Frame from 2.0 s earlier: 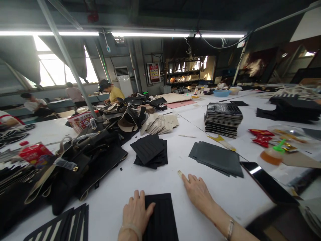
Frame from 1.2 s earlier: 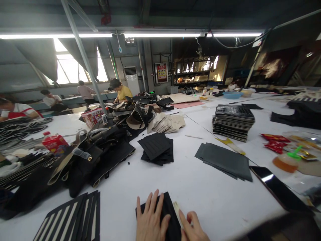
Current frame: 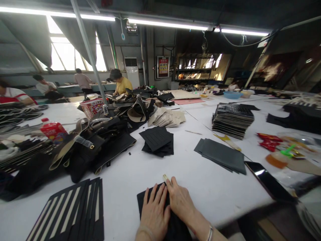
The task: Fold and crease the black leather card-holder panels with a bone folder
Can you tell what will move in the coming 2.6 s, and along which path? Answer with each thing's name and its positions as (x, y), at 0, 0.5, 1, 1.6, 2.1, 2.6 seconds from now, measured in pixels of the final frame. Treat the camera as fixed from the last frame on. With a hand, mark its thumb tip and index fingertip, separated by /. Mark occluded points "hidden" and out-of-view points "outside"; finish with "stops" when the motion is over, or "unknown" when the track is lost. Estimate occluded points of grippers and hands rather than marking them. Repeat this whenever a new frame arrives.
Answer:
white bone folder: (167, 181) (193, 180) (172, 183) (162, 170) (165, 174) (175, 193)
black slotted leather panel: (160, 212) (163, 192) (160, 192) (159, 196) (159, 196) (162, 194)
left hand: (168, 206)/(169, 188) (147, 181)/(145, 179) (167, 190)/(161, 173) (165, 185)/(162, 172) stops
right hand: (173, 191)/(165, 179) (193, 182)/(189, 176) (179, 191)/(170, 181) (166, 178)/(161, 171) (167, 182)/(162, 174) (177, 202)/(172, 192)

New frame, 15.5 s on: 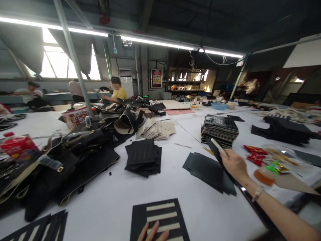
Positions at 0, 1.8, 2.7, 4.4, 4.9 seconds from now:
white bone folder: (219, 147) (197, 237) (182, 212) (180, 214) (179, 214)
plain black lining sheet: (217, 153) outside (161, 233) (157, 218) (157, 216)
right hand: (220, 153)/(220, 155) outside (181, 225)/(187, 234) (185, 229)/(185, 227) (185, 230)/(184, 227)

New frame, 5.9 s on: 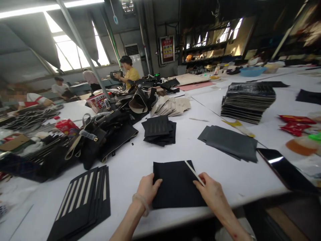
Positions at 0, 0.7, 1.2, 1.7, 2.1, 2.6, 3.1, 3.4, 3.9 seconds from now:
white bone folder: (194, 173) (195, 176) (178, 227) (180, 224) (180, 215) (177, 201) (175, 190) stops
left hand: (159, 180)/(156, 184) (155, 184)/(153, 176) (173, 220)/(177, 208) unknown
right hand: (196, 180)/(199, 183) (202, 184)/(199, 182) (192, 217)/(183, 206) (194, 213)/(183, 202) (189, 208)/(183, 197) (187, 199)/(182, 190) (186, 192)/(179, 184) (185, 192)/(179, 185) (185, 190)/(178, 181)

